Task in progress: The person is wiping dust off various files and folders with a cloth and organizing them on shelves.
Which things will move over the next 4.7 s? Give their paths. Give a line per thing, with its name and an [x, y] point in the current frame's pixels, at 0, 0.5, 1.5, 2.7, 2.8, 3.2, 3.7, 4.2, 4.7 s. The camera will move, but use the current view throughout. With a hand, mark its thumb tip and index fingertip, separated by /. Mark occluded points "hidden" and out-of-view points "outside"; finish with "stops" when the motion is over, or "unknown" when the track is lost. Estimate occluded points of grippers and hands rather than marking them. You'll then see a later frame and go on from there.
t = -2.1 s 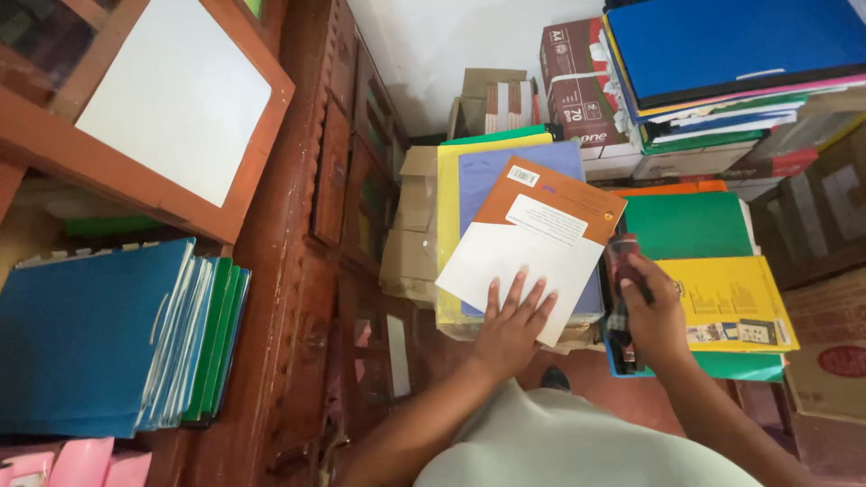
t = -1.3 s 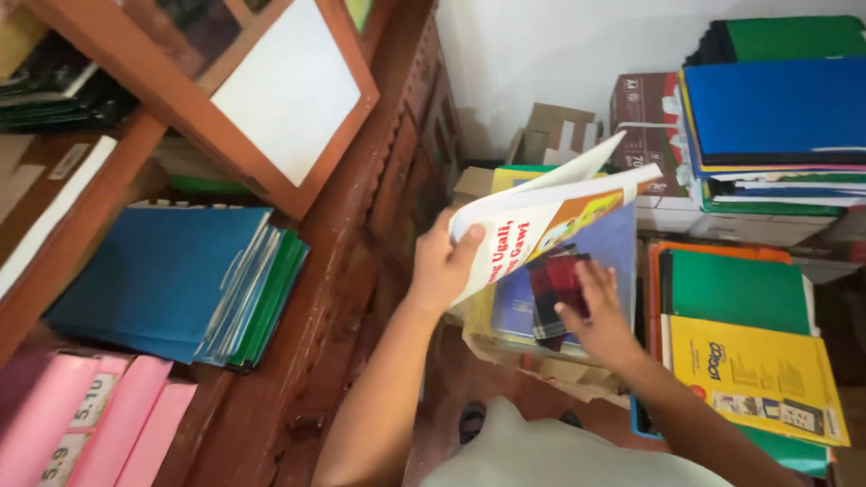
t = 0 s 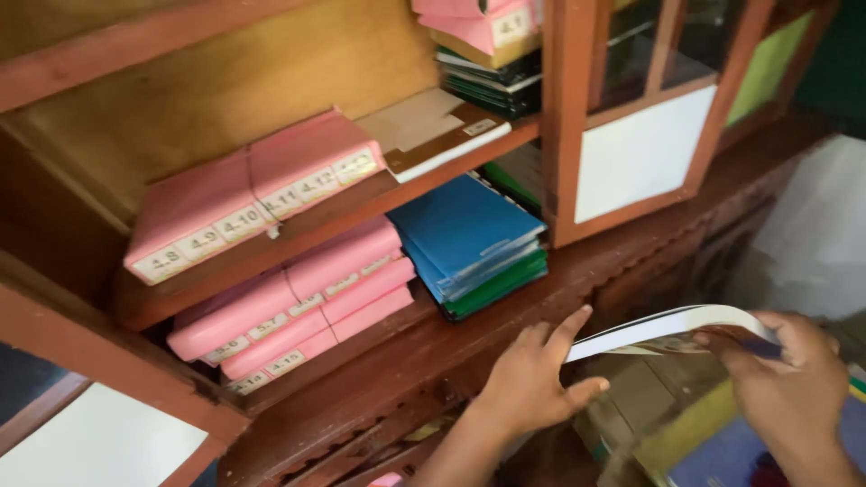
brown and white textbook: [673, 331] [515, 258] [510, 152] [497, 154] [498, 146] [489, 148] [465, 144] stops
left hand: [600, 382]/[582, 309] [458, 278]/[455, 271] [456, 150]/[448, 143] [475, 216]/[481, 193] [473, 215]/[474, 192] [480, 212]/[488, 184] [472, 209]/[464, 173] [467, 210]/[458, 175] [477, 217]/[480, 186]
right hand: [711, 341]/[744, 328] [619, 294]/[677, 248] [561, 202]/[565, 189] [532, 221]/[526, 217] [537, 225]/[569, 226] [495, 208]/[496, 204] [470, 201]/[491, 185] [465, 207]/[481, 186] [482, 243]/[504, 214]

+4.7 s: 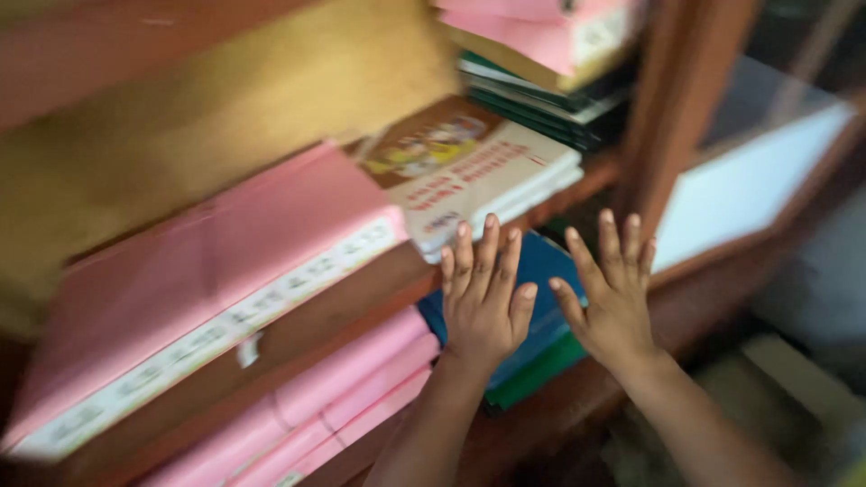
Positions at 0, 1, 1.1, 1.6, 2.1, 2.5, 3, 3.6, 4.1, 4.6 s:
left hand: [536, 290]/[518, 229] outside outside unknown
right hand: [552, 284]/[570, 231] outside outside unknown

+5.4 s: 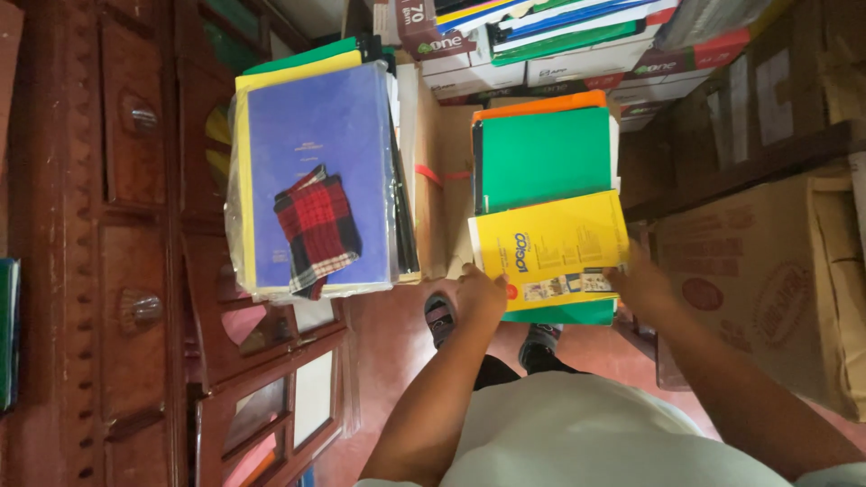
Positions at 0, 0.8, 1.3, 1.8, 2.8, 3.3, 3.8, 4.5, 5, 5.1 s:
yellow Logico books: [552, 252] [558, 280] [525, 283] [335, 351] outside outside outside outside outside outside
left hand: [507, 279]/[473, 276] [504, 297]/[483, 294] [444, 302]/[433, 290] [246, 408]/[243, 387] outside outside outside outside outside outside
right hand: [604, 272]/[626, 248] [606, 307]/[612, 283] [597, 311]/[585, 276] [451, 329]/[412, 279] outside/[31, 465] outside/[1, 477] outside outside outside outside

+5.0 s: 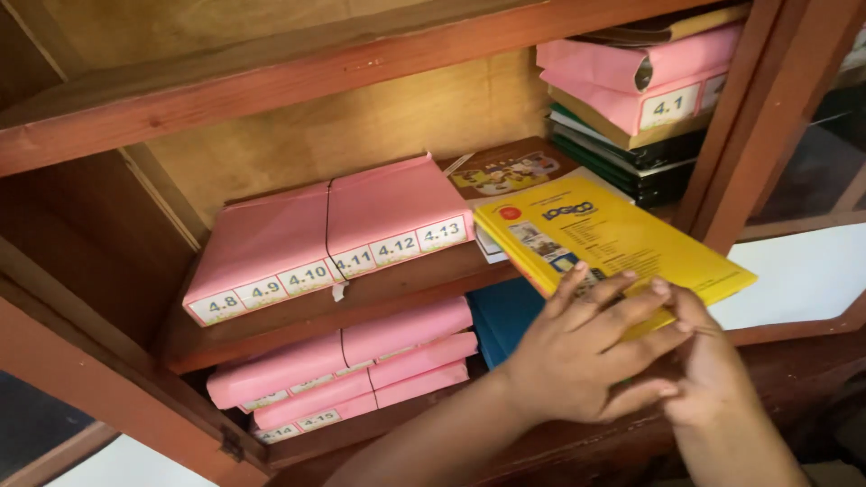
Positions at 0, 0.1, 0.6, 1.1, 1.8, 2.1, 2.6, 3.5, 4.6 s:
yellow Logico books: [609, 246] [606, 245] [562, 213] [556, 203] [547, 203] [553, 207] [596, 203] [596, 203] hidden
left hand: [676, 385]/[682, 322] [679, 355]/[678, 293] [594, 282]/[583, 264] [571, 261]/[553, 236] [571, 259]/[549, 225] [573, 266]/[548, 226] [671, 327]/[673, 282] outside outside
right hand: [664, 288]/[641, 283] [654, 283]/[637, 274] [671, 263]/[654, 251] [634, 236]/[623, 223] [632, 235]/[625, 225] [632, 244]/[618, 227] [748, 329]/[759, 285] outside unknown

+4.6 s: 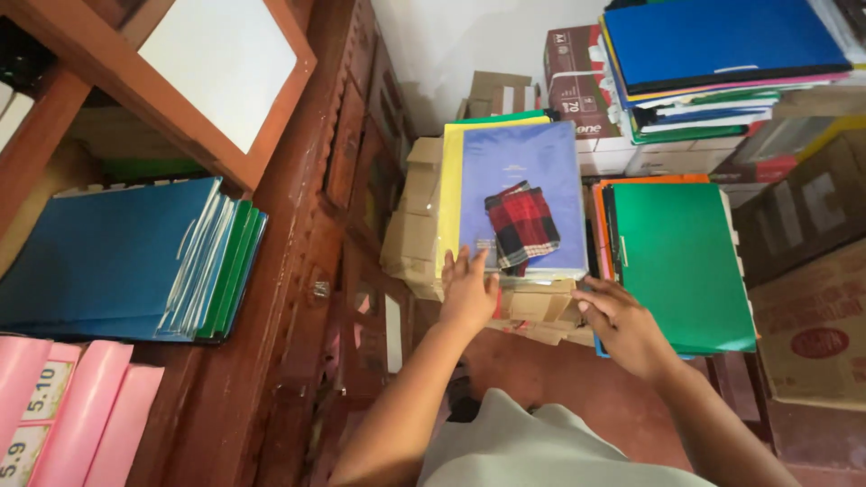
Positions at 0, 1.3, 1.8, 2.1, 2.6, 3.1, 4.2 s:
red and black plaid cloth: [522, 226] [525, 217] [526, 225] [540, 218] [518, 159] [496, 203] [572, 222]
left hand: [496, 280]/[485, 253] [479, 258]/[472, 246] [488, 238]/[476, 212] [484, 238]/[474, 215] [484, 237]/[472, 215] [475, 231]/[472, 226] [463, 221]/[447, 204]
right hand: [583, 308]/[572, 296] [497, 246]/[494, 222] [494, 255]/[495, 241] [508, 238]/[513, 216] [486, 157]/[497, 131] [477, 232]/[465, 207] [544, 233]/[561, 194]

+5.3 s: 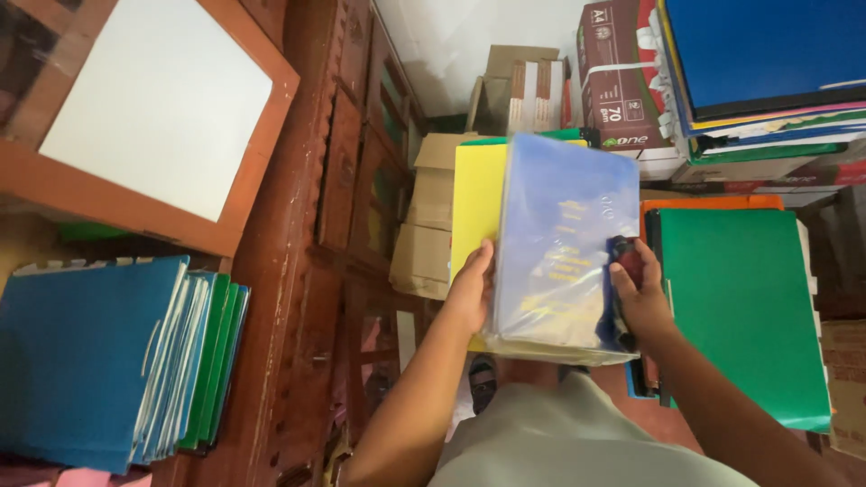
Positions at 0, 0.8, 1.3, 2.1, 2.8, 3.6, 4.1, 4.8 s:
red and black plaid cloth: [621, 281] [610, 267] [611, 279] [628, 286] [633, 268] [620, 265] [616, 260] [552, 236]
blue plastic-covered booklet: [566, 246] [553, 250] [557, 251] [565, 246] [567, 237] [549, 246] [537, 253] [539, 249]
left hand: [488, 238]/[494, 243] [479, 265]/[465, 259] [507, 268]/[475, 262] [487, 292]/[481, 295] [495, 313]/[499, 293] [515, 316]/[498, 335] [466, 284]/[448, 270] [505, 292]/[476, 264]
right hand: [613, 257]/[635, 233] [586, 267]/[611, 234] [602, 271]/[624, 241] [612, 250]/[622, 245] [621, 244]/[630, 253] [619, 233]/[635, 237] [629, 232]/[637, 228] [531, 272]/[522, 251]

